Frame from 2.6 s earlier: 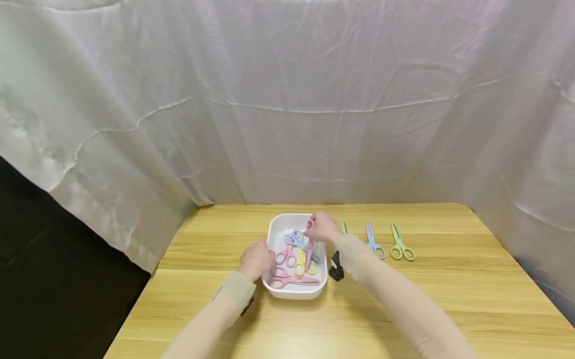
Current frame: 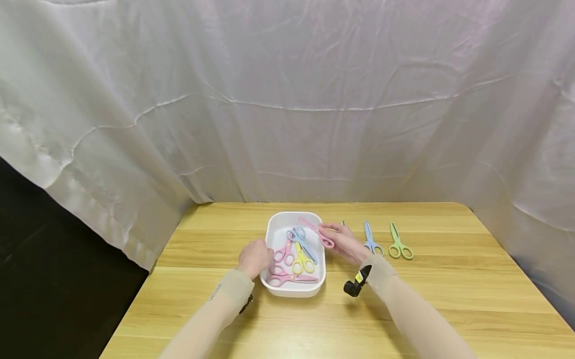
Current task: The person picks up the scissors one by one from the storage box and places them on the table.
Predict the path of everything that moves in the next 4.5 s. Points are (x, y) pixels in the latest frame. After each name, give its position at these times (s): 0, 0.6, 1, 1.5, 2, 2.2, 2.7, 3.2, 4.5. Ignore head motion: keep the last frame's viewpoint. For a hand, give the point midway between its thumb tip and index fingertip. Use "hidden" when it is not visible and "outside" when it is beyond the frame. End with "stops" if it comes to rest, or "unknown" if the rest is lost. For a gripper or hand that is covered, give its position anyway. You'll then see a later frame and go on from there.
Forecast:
pink scissors: (318, 231) (320, 231) (321, 230) (321, 231) (326, 231) (329, 232) (336, 234) (345, 235) (380, 233)
right hand: (321, 228) (320, 227) (320, 226) (320, 227) (324, 227) (328, 229) (335, 232) (346, 233) (380, 229)

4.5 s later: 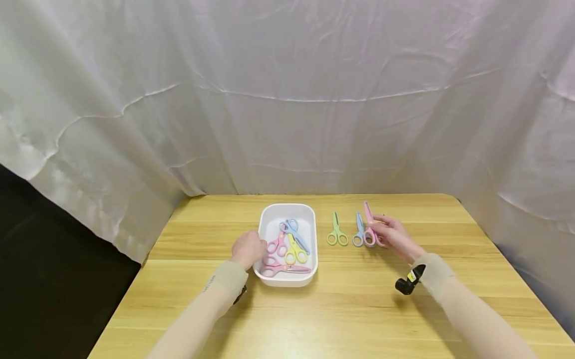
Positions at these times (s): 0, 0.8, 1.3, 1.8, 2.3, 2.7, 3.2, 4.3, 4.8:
pink scissors: (371, 224) (396, 225) (412, 228) (416, 233) stops
right hand: (371, 221) (396, 221) (410, 225) (415, 233) stops

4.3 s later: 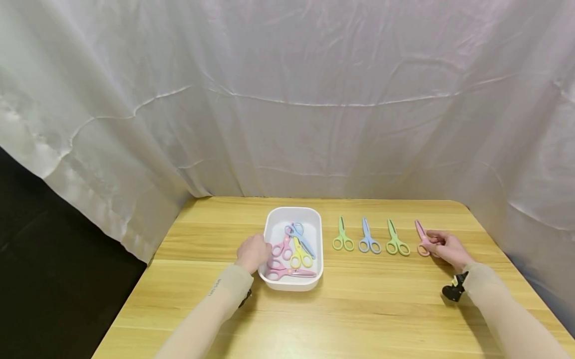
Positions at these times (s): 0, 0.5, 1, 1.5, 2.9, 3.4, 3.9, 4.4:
right hand: (425, 238) (426, 238) (427, 238) (428, 233) (397, 211) (376, 209) (354, 209) (331, 211)

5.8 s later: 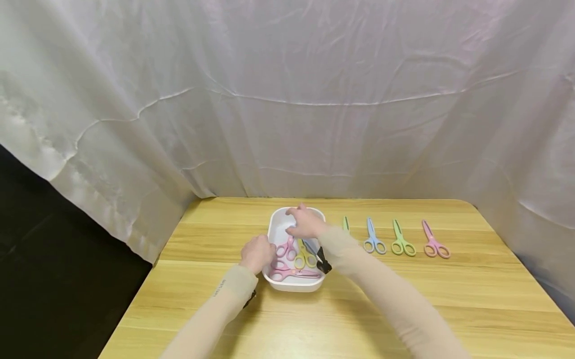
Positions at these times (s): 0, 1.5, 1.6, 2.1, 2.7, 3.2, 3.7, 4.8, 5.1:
light blue scissors: (305, 240) (302, 241) (302, 241) (300, 244) (300, 245) (300, 243) (299, 241) (307, 230) (310, 227)
right hand: (288, 222) (295, 237) (296, 239) (295, 235) (298, 239) (298, 239) (295, 235) (307, 224) (312, 222)

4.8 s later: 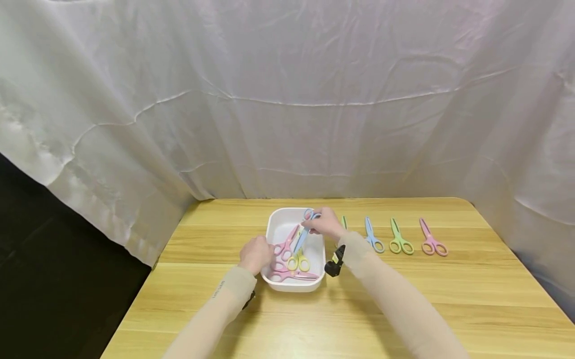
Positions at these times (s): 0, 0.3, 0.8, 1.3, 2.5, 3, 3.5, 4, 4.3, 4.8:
light blue scissors: (305, 230) (308, 227) (313, 227) (316, 228) (325, 230) (330, 231) (334, 235) (338, 238) (341, 243) (345, 246)
right hand: (305, 224) (310, 222) (317, 223) (319, 225) (328, 226) (333, 227) (336, 231) (340, 236) (341, 240) (344, 246)

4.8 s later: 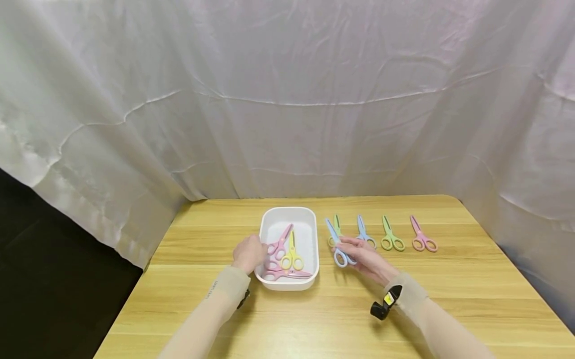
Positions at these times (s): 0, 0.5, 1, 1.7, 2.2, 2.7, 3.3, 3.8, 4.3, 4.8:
light blue scissors: (338, 244) (344, 251) (347, 258) (345, 276) (344, 279) (345, 282) stops
right hand: (337, 244) (344, 252) (346, 258) (344, 274) (344, 278) (349, 281) stops

